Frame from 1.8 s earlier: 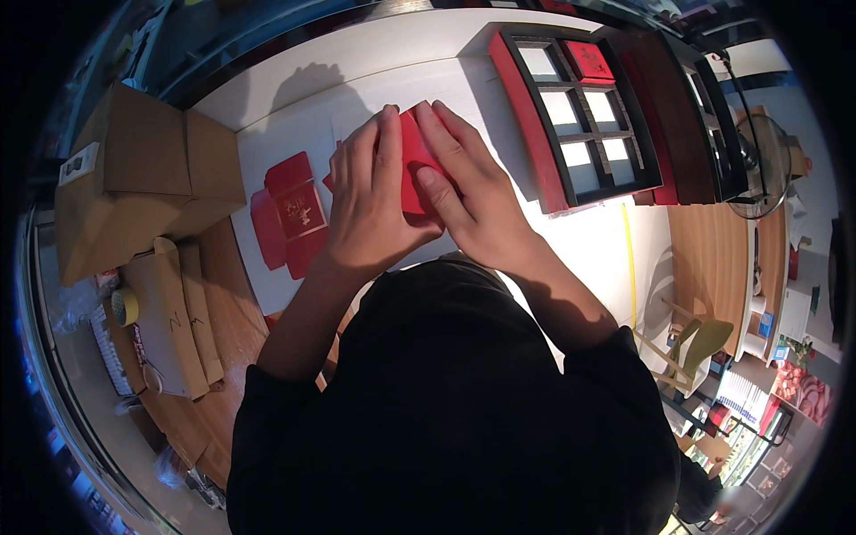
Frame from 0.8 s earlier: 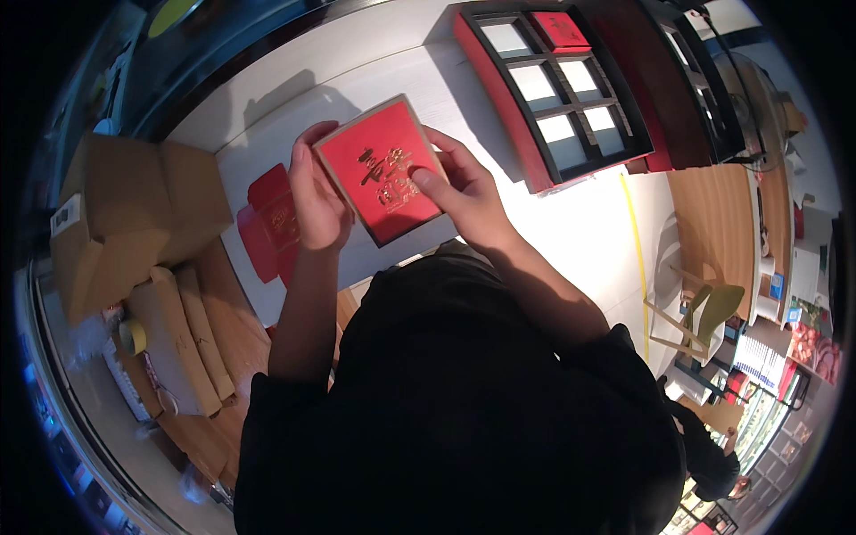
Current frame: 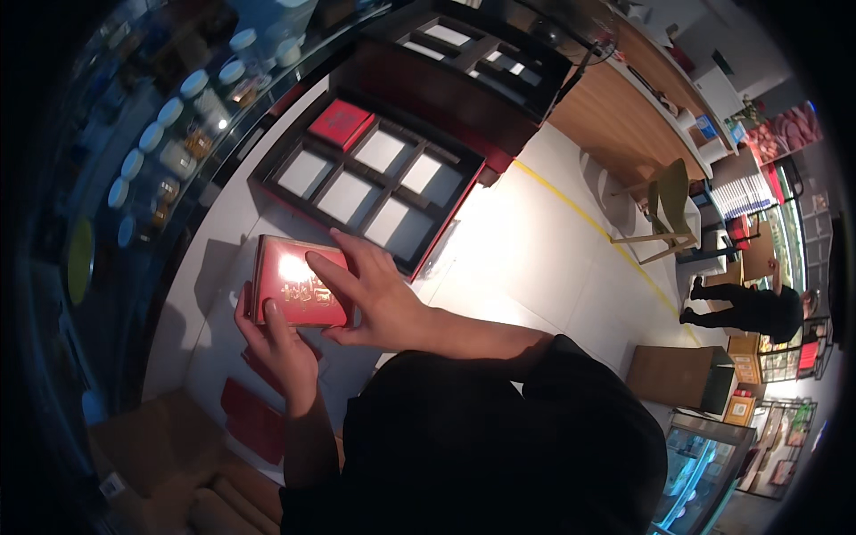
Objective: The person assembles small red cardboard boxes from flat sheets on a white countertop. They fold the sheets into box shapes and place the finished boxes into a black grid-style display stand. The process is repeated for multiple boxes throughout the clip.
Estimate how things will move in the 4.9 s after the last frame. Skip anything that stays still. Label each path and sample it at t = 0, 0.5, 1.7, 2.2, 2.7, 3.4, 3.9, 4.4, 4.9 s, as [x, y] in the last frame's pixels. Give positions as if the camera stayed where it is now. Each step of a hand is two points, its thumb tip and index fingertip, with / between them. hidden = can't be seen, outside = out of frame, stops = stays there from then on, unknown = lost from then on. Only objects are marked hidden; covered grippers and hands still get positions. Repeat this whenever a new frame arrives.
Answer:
red cardboard box with gold lettering: [302, 282] [471, 4] [442, 17] [443, 15] [441, 27] stops
red cardboard box with gold lettering: [267, 364] [267, 364] [267, 364] [267, 364] [267, 364] [267, 364] [284, 352] [296, 353] [300, 309]
left hand: [268, 304]/[248, 284] [348, 280]/[329, 258] unknown
right hand: [335, 335]/[316, 257] [475, 24]/[475, 0] [452, 44]/[456, 20] [450, 47]/[449, 23] [419, 37]/[418, 20] outside [310, 342]/[305, 315] [314, 336]/[315, 328] [317, 281]/[313, 279]

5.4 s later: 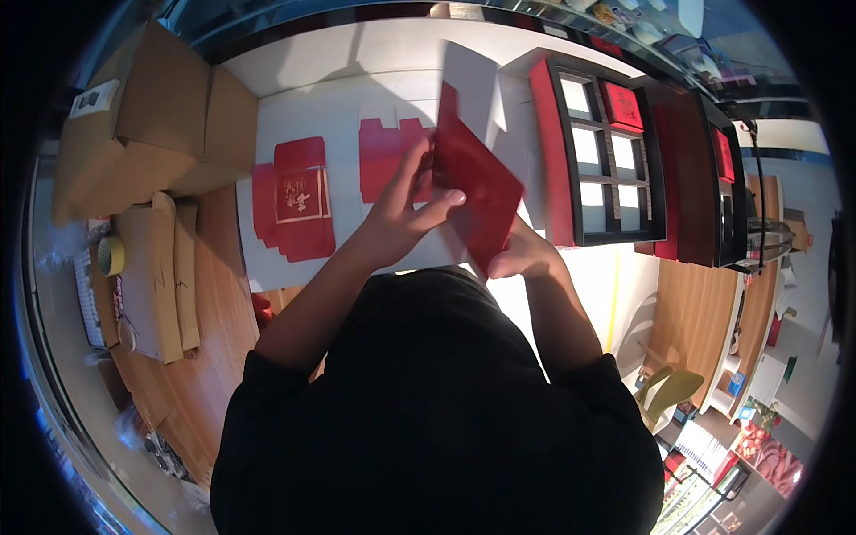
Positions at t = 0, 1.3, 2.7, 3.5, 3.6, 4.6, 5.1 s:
red cardboard box with gold lettering: [475, 181] [534, 248] [487, 208] [459, 222] [458, 222] [473, 225] [479, 219]
left hand: [466, 199]/[436, 134] [535, 274]/[503, 200] [477, 193]/[459, 120] [449, 183]/[417, 110] [449, 184]/[413, 106] [453, 235]/[422, 142] [459, 216]/[453, 150]
right hand: [478, 268]/[444, 178] [545, 295]/[480, 137] [509, 200]/[526, 145] [490, 219]/[511, 123] [489, 219]/[511, 124] [513, 227]/[529, 183] [488, 236]/[503, 166]

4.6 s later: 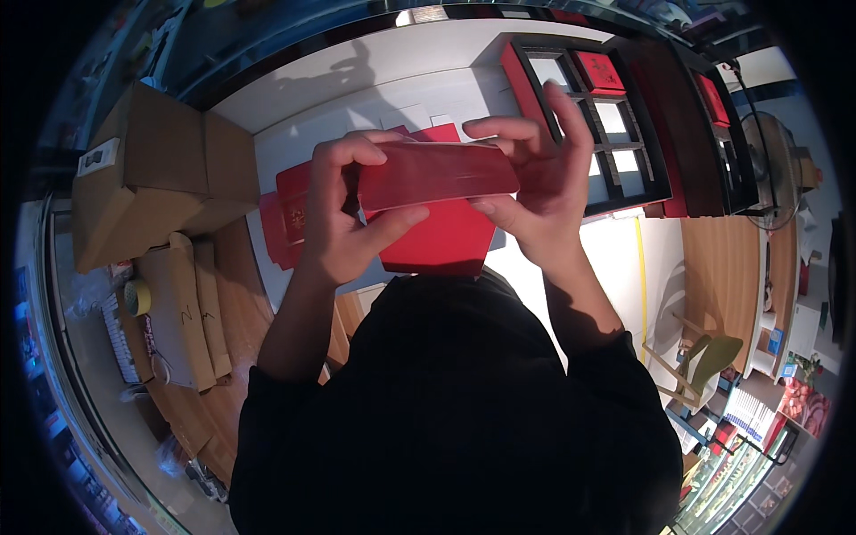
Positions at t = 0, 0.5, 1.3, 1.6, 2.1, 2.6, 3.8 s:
red cardboard box with gold lettering: [435, 203] [442, 198] [435, 163] [432, 158] [433, 167] [434, 161] [418, 188]
left hand: [425, 219]/[379, 141] [427, 200]/[408, 141] [455, 210]/[392, 103] [458, 213]/[388, 107] [452, 229]/[394, 107] [450, 226]/[397, 102] [443, 189]/[385, 79]
right hand: [475, 198]/[481, 153] [457, 213]/[456, 144] [462, 145]/[451, 112] [468, 151]/[453, 114] [469, 144]/[444, 86] [464, 147]/[441, 86] [443, 184]/[421, 136]

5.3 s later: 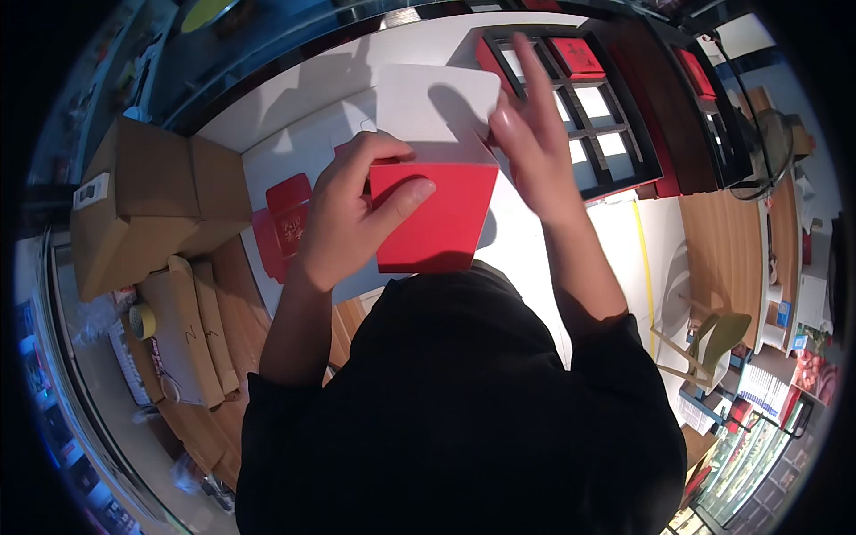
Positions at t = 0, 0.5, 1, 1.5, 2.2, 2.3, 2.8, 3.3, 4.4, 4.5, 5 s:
red cardboard box with gold lettering: [431, 207] [402, 198] [409, 186] [416, 176] [414, 153] [409, 154] [393, 163] [392, 150] [744, 89] [734, 117] [724, 134]
left hand: [426, 187]/[402, 155] [403, 184]/[379, 130] [403, 180]/[383, 128] [422, 177]/[371, 109] [435, 208]/[379, 111] [433, 207]/[379, 112] [420, 205]/[372, 113] [374, 179]/[341, 110] [572, 172]/[582, 123] [596, 185]/[606, 142] [669, 192]/[670, 164]
right hand: [476, 120]/[479, 72] [436, 195]/[435, 130] [440, 192]/[442, 138] [435, 158]/[431, 120] [439, 131]/[419, 95] [429, 140]/[409, 97] [400, 178]/[394, 110] [451, 213]/[475, 86] [740, 110]/[757, 84] [732, 130]/[743, 105] [718, 148]/[724, 118]

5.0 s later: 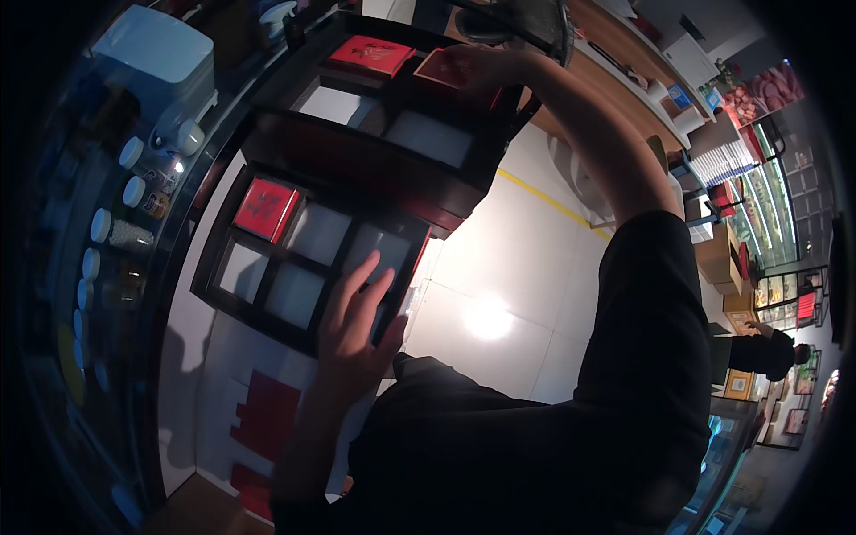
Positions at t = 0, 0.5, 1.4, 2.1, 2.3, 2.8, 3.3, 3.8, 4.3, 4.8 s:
red cardboard box with gold lettering: [455, 74] [449, 76] [448, 78] [448, 81] [450, 79] [447, 81] [472, 81] [401, 138] stops
red folding cardboard box: [267, 416] [267, 416] [267, 416] [267, 416] [267, 416] [267, 416] [267, 416] [269, 422] [282, 402] [262, 477]
left hand: [407, 321]/[390, 272] [456, 202]/[465, 173] [458, 205]/[469, 172] [460, 207]/[469, 173] [461, 208]/[470, 174] [461, 210]/[473, 175] [448, 322]/[449, 281] [281, 454]/[266, 455] [269, 423]/[266, 414] [260, 473]/[225, 471]
right hand: [461, 100]/[442, 53] [454, 100]/[444, 47] [490, 101]/[435, 63] [484, 112]/[450, 59] [487, 114]/[452, 62] [477, 119]/[436, 65] [474, 94]/[440, 71] [262, 339]/[224, 310] [280, 395]/[277, 384] [282, 472]/[254, 463]

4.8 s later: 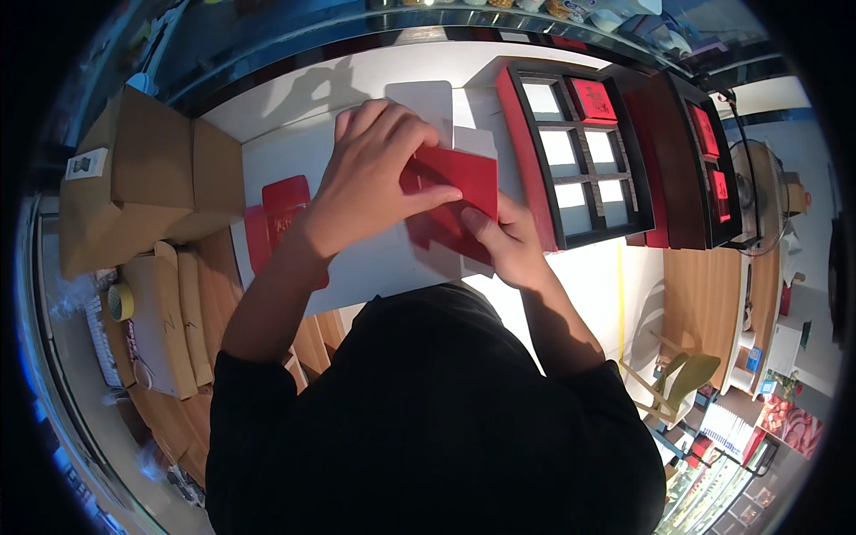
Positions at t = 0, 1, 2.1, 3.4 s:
red folding cardboard box: [448, 197] [444, 209] [435, 255] [422, 229]
left hand: [446, 193]/[428, 147] [413, 190]/[386, 108] [424, 237]/[407, 198] [423, 237]/[412, 176]
right hand: [472, 218]/[452, 181] [474, 240]/[457, 147] [451, 247]/[485, 220] [447, 248]/[438, 202]

